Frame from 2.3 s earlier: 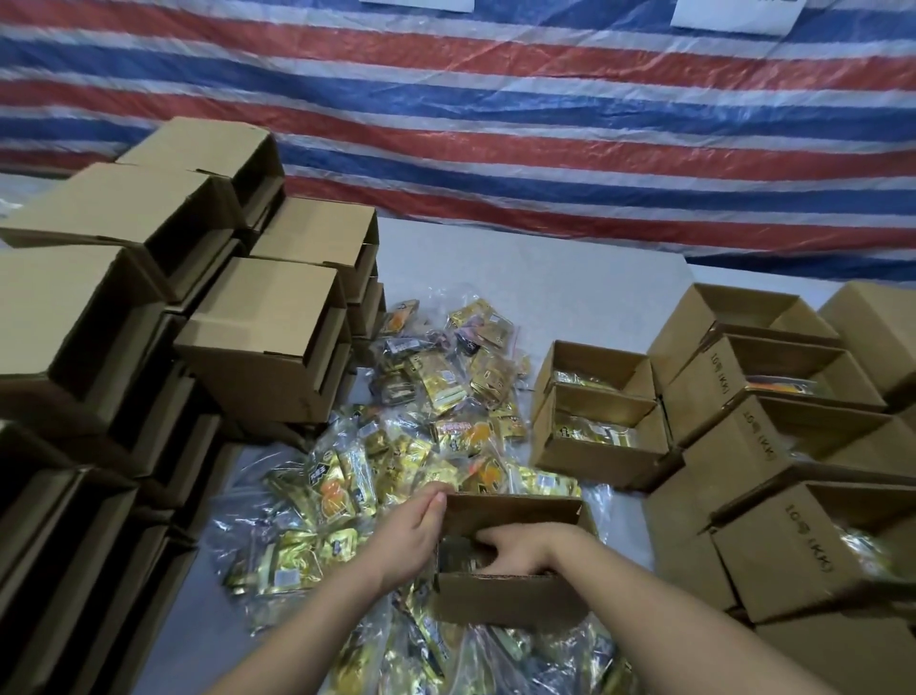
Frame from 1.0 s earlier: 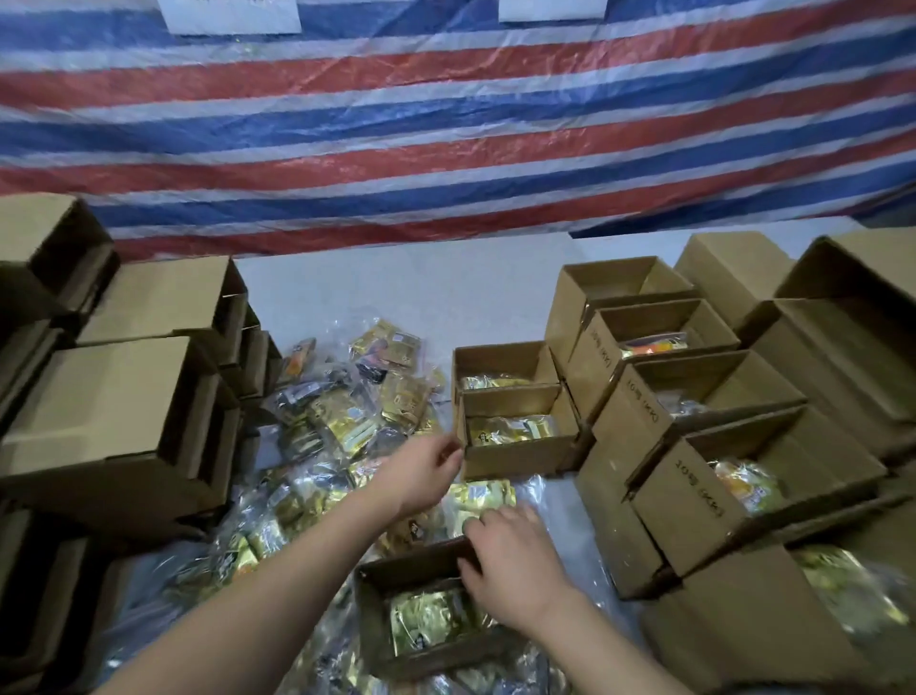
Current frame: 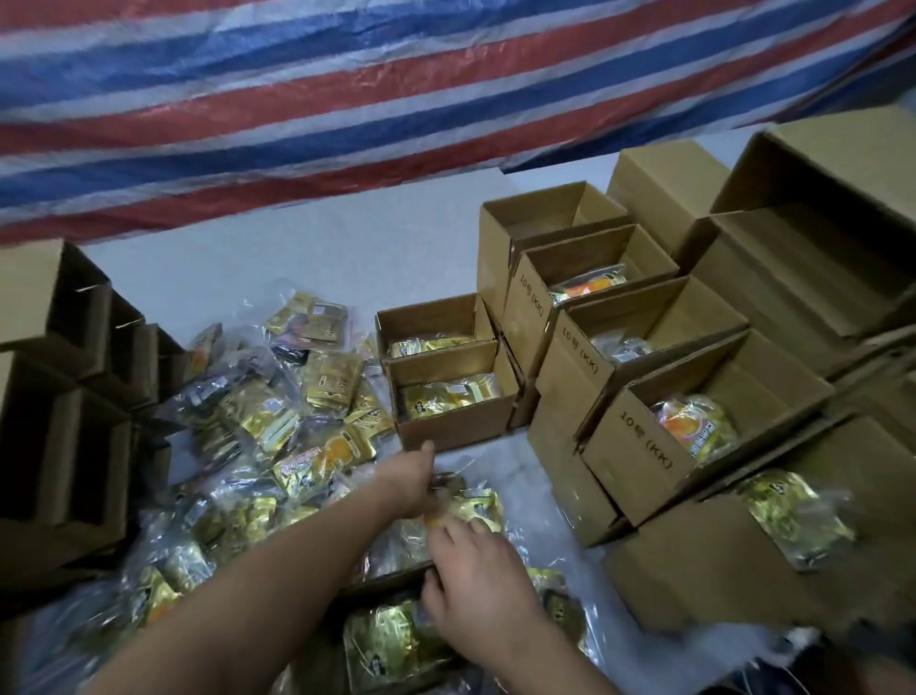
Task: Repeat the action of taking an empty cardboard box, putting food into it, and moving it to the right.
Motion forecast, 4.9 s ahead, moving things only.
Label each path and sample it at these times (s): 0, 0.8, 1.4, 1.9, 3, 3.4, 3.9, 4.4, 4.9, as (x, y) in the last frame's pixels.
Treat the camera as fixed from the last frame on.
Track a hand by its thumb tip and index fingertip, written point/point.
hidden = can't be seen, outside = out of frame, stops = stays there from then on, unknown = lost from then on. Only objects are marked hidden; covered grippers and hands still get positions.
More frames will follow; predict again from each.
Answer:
small open cardboard box: (401, 631) (370, 616) outside (375, 672) (384, 649) (403, 637) (442, 625) (512, 535) (459, 462)
gold snack packs in clear bag: (415, 523) (266, 414) (326, 434) (393, 446) (379, 631) (400, 607) (439, 614) (511, 536) (463, 469)
heap of bagged gold snacks: (258, 552) (258, 552) (258, 552) (258, 552) (258, 552) (258, 552) (258, 552) (258, 552) (288, 583)
left hand: (441, 500)/(429, 453) (203, 387)/(244, 403) (213, 337)/(232, 325) (307, 587)/(299, 559) (305, 599)/(323, 585) (313, 603)/(334, 590) (353, 529)/(377, 566) (453, 506)/(453, 481) (382, 537)/(390, 548)
right hand: (429, 566)/(430, 542) (387, 565)/(398, 552) (230, 363)/(169, 395) (331, 469)/(320, 428) (376, 676)/(358, 613) (344, 681)/(369, 664) (471, 536)/(465, 556) (563, 482)/(568, 504) (513, 417)/(491, 428)

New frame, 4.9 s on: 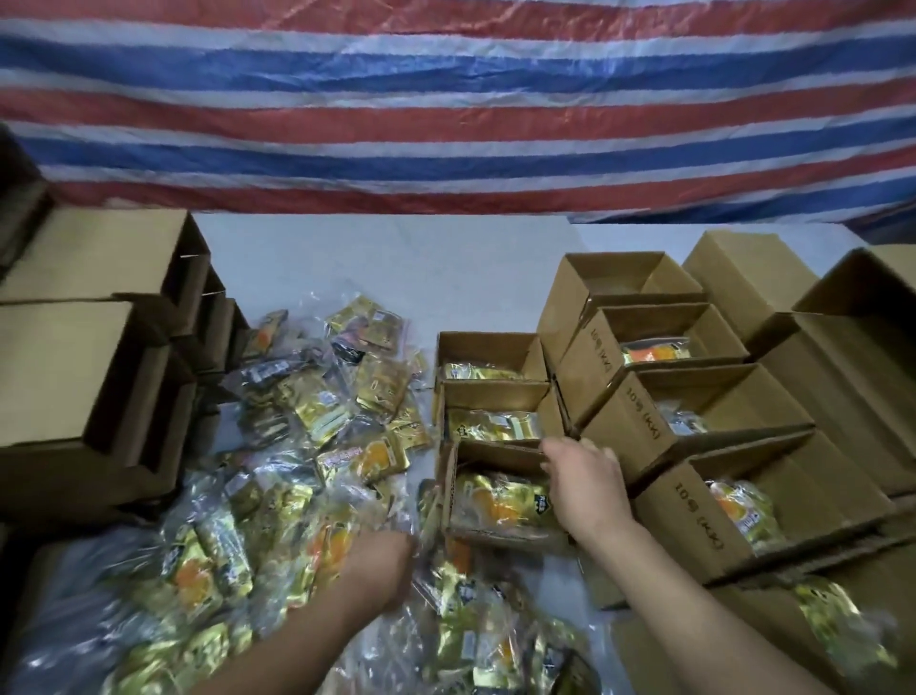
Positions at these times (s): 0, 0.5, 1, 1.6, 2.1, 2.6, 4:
small open cardboard box: (504, 494) (517, 511) (503, 510) (515, 492) (515, 502) stops
gold snack packs in clear bag: (501, 502) (510, 515) (479, 505) (501, 488) (506, 494) stops
heap of bagged gold snacks: (308, 573) (323, 575) (340, 587) (338, 593) (322, 637) (328, 647) (238, 585)
left hand: (408, 550)/(414, 563) (324, 558)/(339, 560) (342, 559)/(335, 538) (305, 556)/(310, 540) (213, 644)/(175, 600) outside outside
right hand: (562, 463)/(541, 469) (553, 477)/(533, 480) (474, 560)/(471, 511) (533, 520)/(511, 492) (534, 641)/(554, 639) (454, 615)/(509, 595) (354, 520)/(371, 514)

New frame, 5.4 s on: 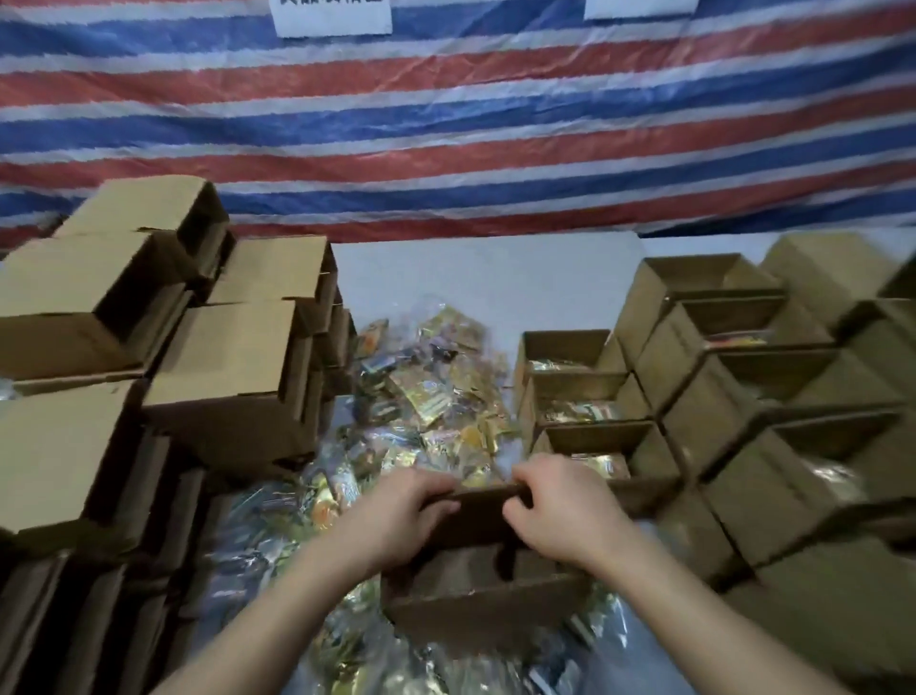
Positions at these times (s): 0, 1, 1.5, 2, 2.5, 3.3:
small open cardboard box: (484, 570) (525, 635) (444, 570) (479, 600) (479, 600) (482, 611)
gold snack packs in clear bag: hidden (525, 545) (400, 396) (419, 433) (482, 376) (426, 591)
left hand: (454, 501)/(459, 503) (523, 544)/(516, 508) (367, 379)/(372, 379) (382, 413)/(386, 422) (480, 350)/(471, 315) (405, 532)/(426, 536)
right hand: (508, 496)/(524, 502) (561, 584)/(567, 591) (476, 514)/(477, 519) (537, 416)/(540, 390) (447, 466)/(491, 330) (449, 620)/(423, 580)

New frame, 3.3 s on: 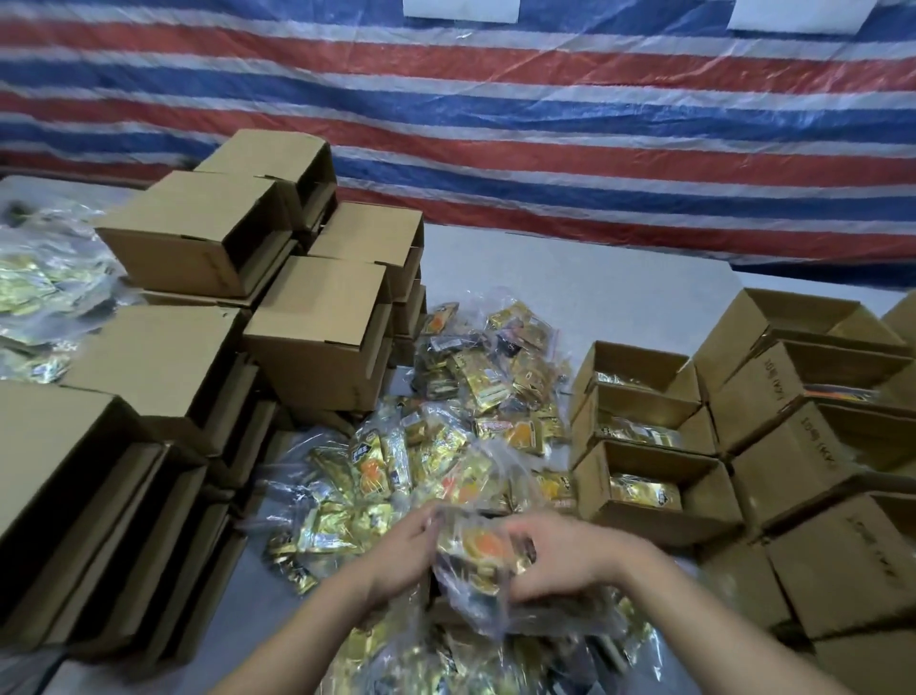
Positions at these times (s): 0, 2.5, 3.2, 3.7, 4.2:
gold snack packs in clear bag: (484, 556) hidden hidden (536, 605) (536, 605)
gold snack packs in clear bag: hidden hidden (717, 574) (613, 442) (625, 470)

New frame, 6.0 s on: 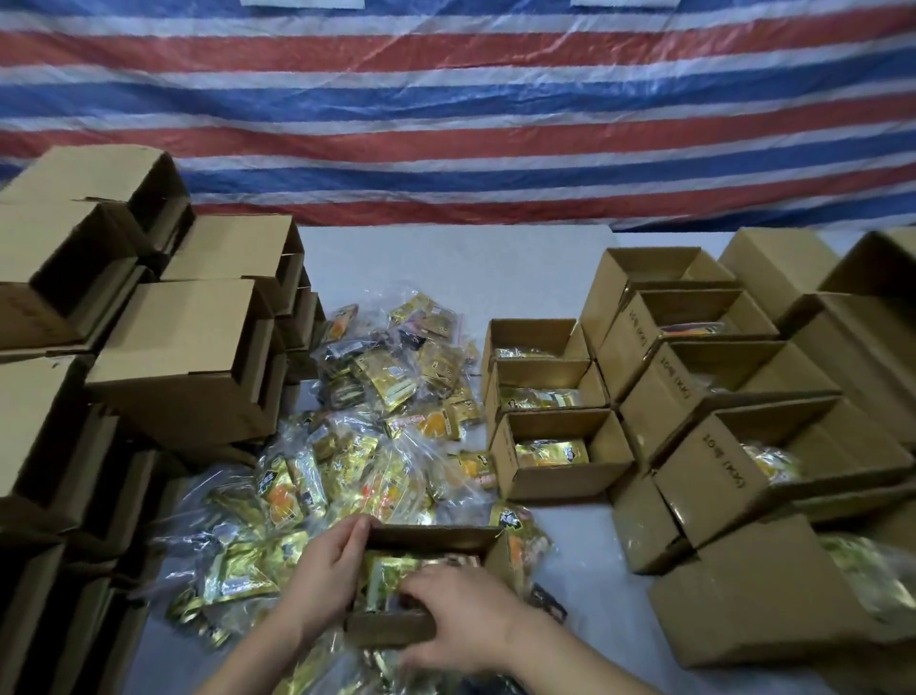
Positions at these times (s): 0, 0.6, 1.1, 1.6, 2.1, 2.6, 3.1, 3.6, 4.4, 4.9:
small open cardboard box: (429, 585) (597, 553) (622, 533) (597, 516) (588, 510) (581, 512) stops
small open cardboard box: (50, 272) (50, 272) (50, 272) (50, 272) (50, 272) (50, 272) (50, 272) (50, 272) outside outside
gold snack packs in clear bag: (408, 577) (580, 553) (606, 534) (581, 518) stops
heap of bagged gold snacks: (336, 516) (336, 516) (363, 526) (354, 539) (352, 546) (361, 551) (367, 553) (367, 547) (329, 509) (329, 509)
left hand: (365, 519)/(385, 535) (485, 507)/(493, 523) (545, 584)/(501, 564) (482, 603)/(499, 550) (473, 585)/(485, 535) unknown
right hand: (394, 648)/(407, 613) (606, 595)/(572, 596) (631, 571)/(601, 577) (599, 558)/(584, 560) (602, 541)/(571, 533) (608, 522)/(603, 518) (438, 575)/(481, 553) (452, 550)/(464, 563) (246, 372)/(247, 359) (233, 298)/(230, 298)

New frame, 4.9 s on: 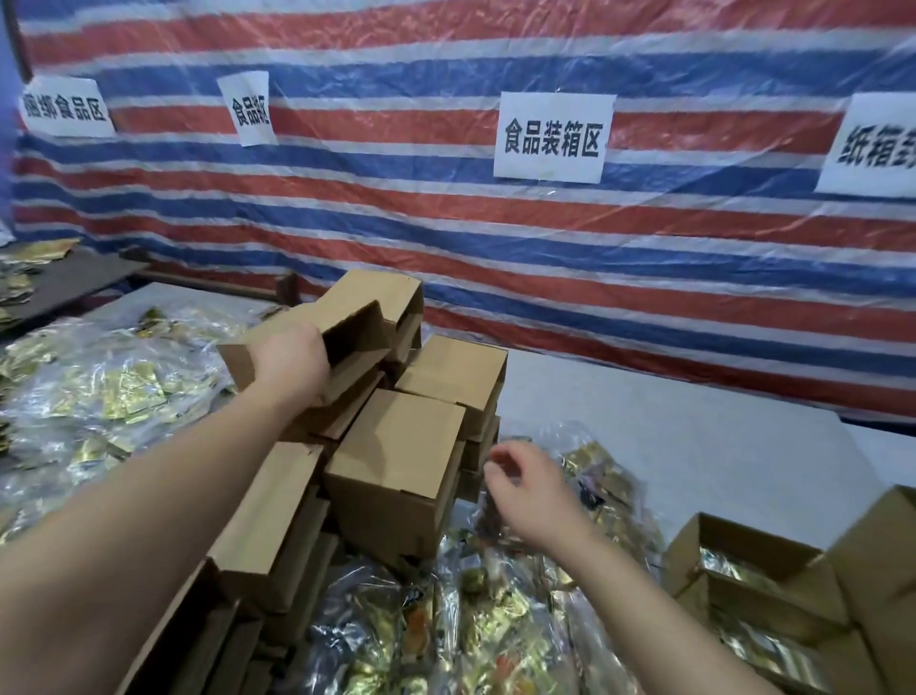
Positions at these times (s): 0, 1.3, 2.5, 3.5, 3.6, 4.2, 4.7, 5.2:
small open cardboard box: (308, 355) outside outside outside outside outside outside outside
gold snack packs in clear bag: hidden (570, 542) (748, 613) outside outside outside stops
gold snack packs in clear bag: hidden hidden hidden hidden hidden (529, 688) (532, 675) (554, 635)
left hand: (307, 353)/(302, 348) (552, 551)/(605, 528) (804, 638)/(723, 565) outside outside outside outside/(515, 639) (551, 587)/(549, 610)
right hand: (484, 459)/(477, 454) outside/(634, 694) outside/(705, 550) outside outside outside outside (619, 689)/(623, 637)

